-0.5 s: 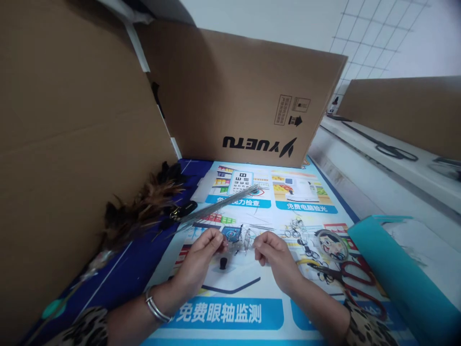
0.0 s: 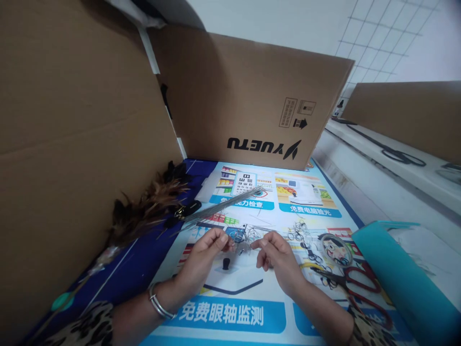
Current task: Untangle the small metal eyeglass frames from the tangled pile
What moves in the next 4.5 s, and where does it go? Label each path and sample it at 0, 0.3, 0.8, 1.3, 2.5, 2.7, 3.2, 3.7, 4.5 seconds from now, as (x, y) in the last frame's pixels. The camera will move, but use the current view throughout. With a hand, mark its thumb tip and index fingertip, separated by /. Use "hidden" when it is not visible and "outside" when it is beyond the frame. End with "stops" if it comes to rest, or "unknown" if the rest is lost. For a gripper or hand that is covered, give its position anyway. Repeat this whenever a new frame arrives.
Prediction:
tangled bunch of small metal frame pieces: (241, 247) (241, 247) (240, 249) (244, 245) (247, 247) (246, 250) (241, 248) (245, 245) (251, 226)
left hand: (227, 236)/(228, 244) (228, 237)/(229, 244) (228, 240)/(229, 241) (235, 250)/(234, 255) (233, 267)/(241, 265) (234, 260)/(237, 262) (231, 242)/(233, 247) (231, 240)/(233, 238) (245, 249)/(237, 220)
right hand: (264, 240)/(265, 246) (265, 238)/(266, 245) (265, 237)/(264, 246) (266, 238)/(263, 247) (267, 237)/(267, 245) (268, 237)/(267, 244) (255, 248)/(261, 243) (261, 245)/(260, 239) (261, 209)/(258, 204)

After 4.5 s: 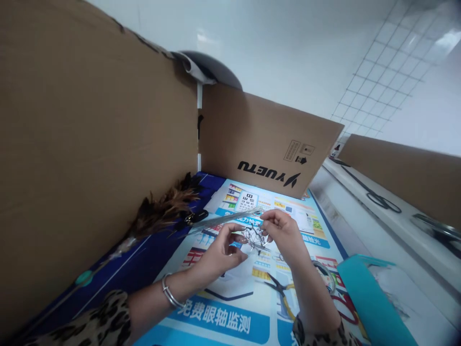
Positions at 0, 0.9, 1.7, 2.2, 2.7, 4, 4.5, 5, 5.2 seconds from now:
tangled bunch of small metal frame pieces: (254, 236) (299, 235) (281, 225) (282, 227) (279, 228) (274, 224) (275, 226) (279, 225) (279, 226)
left hand: (248, 253)/(244, 230) (282, 238)/(275, 240) (271, 224)/(263, 227) (268, 222)/(267, 222) (265, 219)/(264, 220) (261, 216)/(260, 216) (264, 219)/(262, 221) stops
right hand: (264, 224)/(262, 220) (317, 232)/(311, 228) (305, 231)/(301, 231) (303, 230)/(301, 229) (298, 229)/(295, 226) (287, 231)/(286, 229) (288, 227)/(289, 234) (297, 223)/(300, 231) (297, 223)/(300, 231)

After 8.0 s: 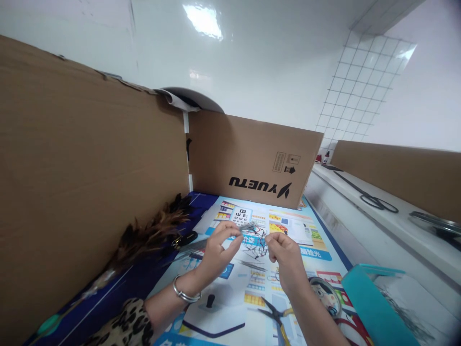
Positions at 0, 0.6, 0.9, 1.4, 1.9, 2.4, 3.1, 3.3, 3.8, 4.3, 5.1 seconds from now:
left hand: (240, 238)/(242, 239) (240, 232)/(239, 239) (242, 234)/(242, 240) (240, 235)/(242, 239) (242, 239)/(243, 240) (251, 255)/(257, 252) (252, 248)/(253, 253) (249, 248)/(252, 253) (244, 244)/(244, 251) (243, 249)/(244, 255) (250, 249)/(251, 250)
right hand: (268, 237)/(268, 245) (268, 236)/(269, 244) (264, 241)/(265, 244) (264, 243)/(266, 244) (264, 244)/(266, 243) (260, 251)/(257, 250) (257, 253)/(252, 255) (253, 255)/(253, 253) (257, 253)/(258, 248) (258, 251)/(261, 244) (255, 258)/(249, 251)

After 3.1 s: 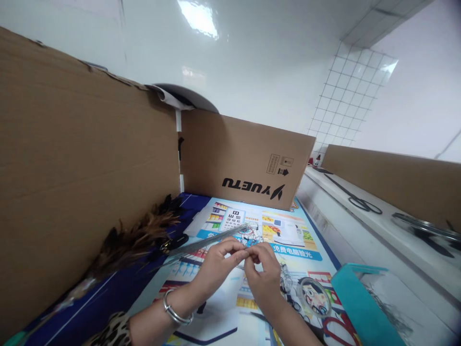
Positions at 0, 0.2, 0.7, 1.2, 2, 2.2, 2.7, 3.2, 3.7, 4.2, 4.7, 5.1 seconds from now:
left hand: (247, 251)/(247, 256) (244, 251)/(247, 255) (239, 247)/(238, 253) (237, 252)/(239, 258) (244, 251)/(246, 252) (243, 249)/(244, 255) (240, 243)/(237, 252) (239, 246)/(238, 253) (240, 250)/(239, 258) (240, 250)/(240, 258) (240, 248)/(240, 254) (244, 249)/(246, 247)
right hand: (251, 255)/(247, 257) (248, 257)/(247, 255) (251, 255)/(252, 250) (252, 253)/(256, 246) (249, 260)/(244, 253) (249, 259)/(245, 255) (253, 251)/(256, 243) (257, 249)/(257, 243) (259, 249)/(258, 243) (258, 250)/(260, 241) (258, 251)/(257, 245) (256, 254)/(253, 245)

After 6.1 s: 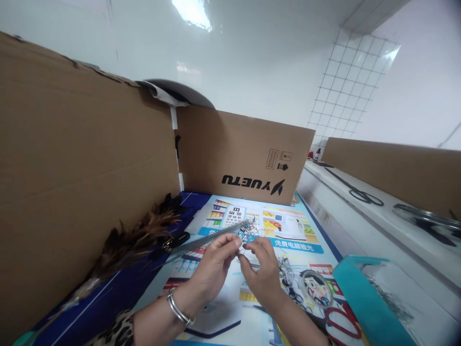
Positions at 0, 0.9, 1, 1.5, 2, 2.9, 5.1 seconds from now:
tangled bunch of small metal frame pieces: (241, 246) (249, 249) (248, 248) (248, 256) (245, 255) (241, 254) (230, 239)
left hand: (241, 241)/(238, 244) (248, 250)/(246, 254) (248, 250)/(246, 255) (247, 255)/(246, 261) unknown
right hand: (247, 254)/(245, 249) (250, 252)/(249, 249) (250, 252)/(249, 252) (241, 275)/(240, 276) (268, 260)/(265, 262) (269, 269)/(267, 270) (282, 236)/(276, 233)

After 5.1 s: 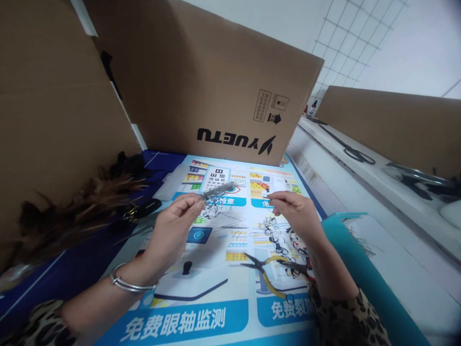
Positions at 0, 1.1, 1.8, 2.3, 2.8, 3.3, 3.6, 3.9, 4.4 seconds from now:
tangled bunch of small metal frame pieces: (210, 208) (210, 216) (204, 218) (205, 217) (207, 221) (209, 223) (215, 229) (214, 230) (217, 228)
left hand: (202, 204)/(203, 208) (204, 212)/(205, 215) (197, 220)/(197, 224) (197, 220)/(198, 223) (199, 221)/(200, 225) (201, 223)/(204, 227) (209, 232)/(211, 237) (205, 229)/(203, 241) (207, 230)/(209, 237)
right hand: (275, 201)/(268, 198) (279, 221)/(267, 223) (277, 217)/(273, 222) (256, 233)/(258, 234) (243, 232)/(242, 236) (227, 238)/(226, 225) (217, 240)/(219, 221) (226, 233)/(220, 233) (217, 246)/(227, 221)

